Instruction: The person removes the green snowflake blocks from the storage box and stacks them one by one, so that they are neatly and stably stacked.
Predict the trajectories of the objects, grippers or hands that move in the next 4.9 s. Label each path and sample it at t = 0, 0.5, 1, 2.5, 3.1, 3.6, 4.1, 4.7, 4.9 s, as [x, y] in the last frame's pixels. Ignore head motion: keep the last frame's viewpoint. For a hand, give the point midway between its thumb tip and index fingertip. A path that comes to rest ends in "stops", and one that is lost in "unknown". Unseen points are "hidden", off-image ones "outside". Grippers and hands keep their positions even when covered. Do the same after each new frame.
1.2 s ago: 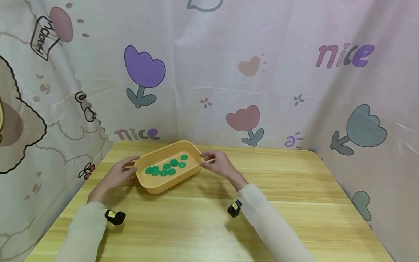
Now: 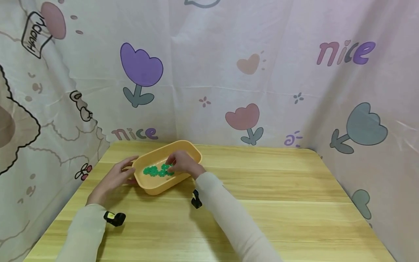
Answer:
green snowflake block: [170, 172] [169, 172] [169, 173] [179, 166] [200, 172] [218, 182] [233, 189] [237, 190] [238, 191]
right hand: [161, 169] [162, 172] [163, 175] [173, 169] [195, 175] [213, 186] [228, 193] [233, 195] [234, 196]

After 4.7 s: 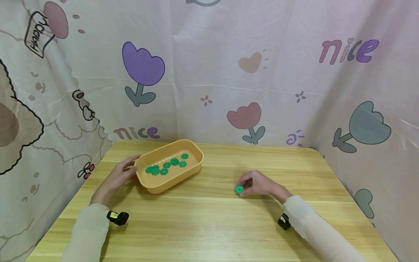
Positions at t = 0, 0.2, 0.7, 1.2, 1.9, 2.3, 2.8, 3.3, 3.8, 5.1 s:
right hand: [234, 194] [236, 195] [236, 195] [236, 195] [202, 167] [179, 158] [168, 158] [166, 162] stops

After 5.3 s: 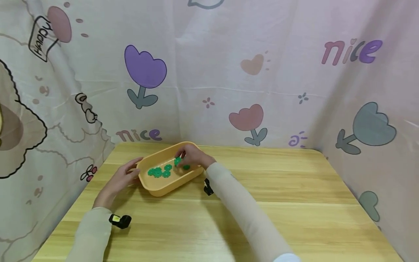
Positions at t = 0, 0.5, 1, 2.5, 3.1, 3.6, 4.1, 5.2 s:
green snowflake block: [178, 161] [186, 160] [208, 165] [243, 192] stops
right hand: [171, 164] [179, 164] [201, 168] [238, 196] stops

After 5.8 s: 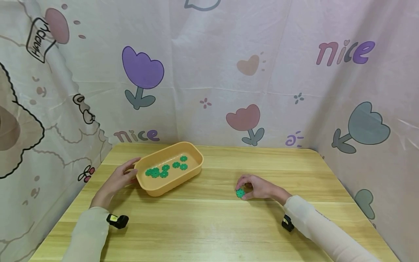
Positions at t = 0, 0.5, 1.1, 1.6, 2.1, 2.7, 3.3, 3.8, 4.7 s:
right hand: [235, 198] [235, 198] [216, 178] [180, 164] [174, 165] [175, 168] [174, 169] stops

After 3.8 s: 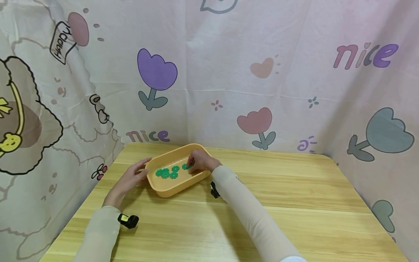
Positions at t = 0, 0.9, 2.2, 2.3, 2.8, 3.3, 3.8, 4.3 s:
green snowflake block: [191, 167] hidden [192, 161] [194, 161] [218, 169] [242, 178] [251, 186] [252, 194]
right hand: [183, 171] [182, 172] [184, 165] [186, 164] [210, 172] [234, 182] [243, 189] [245, 197]

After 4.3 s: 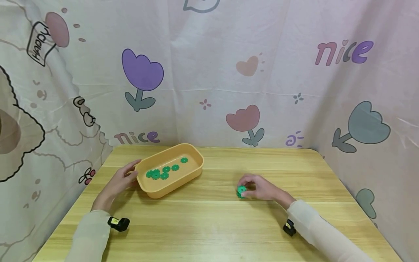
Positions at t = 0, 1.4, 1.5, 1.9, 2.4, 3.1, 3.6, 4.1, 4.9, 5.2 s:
right hand: [235, 194] [235, 198] [235, 198] [235, 198] [235, 198] [234, 197] [224, 178] [192, 166] [171, 161] [174, 162]

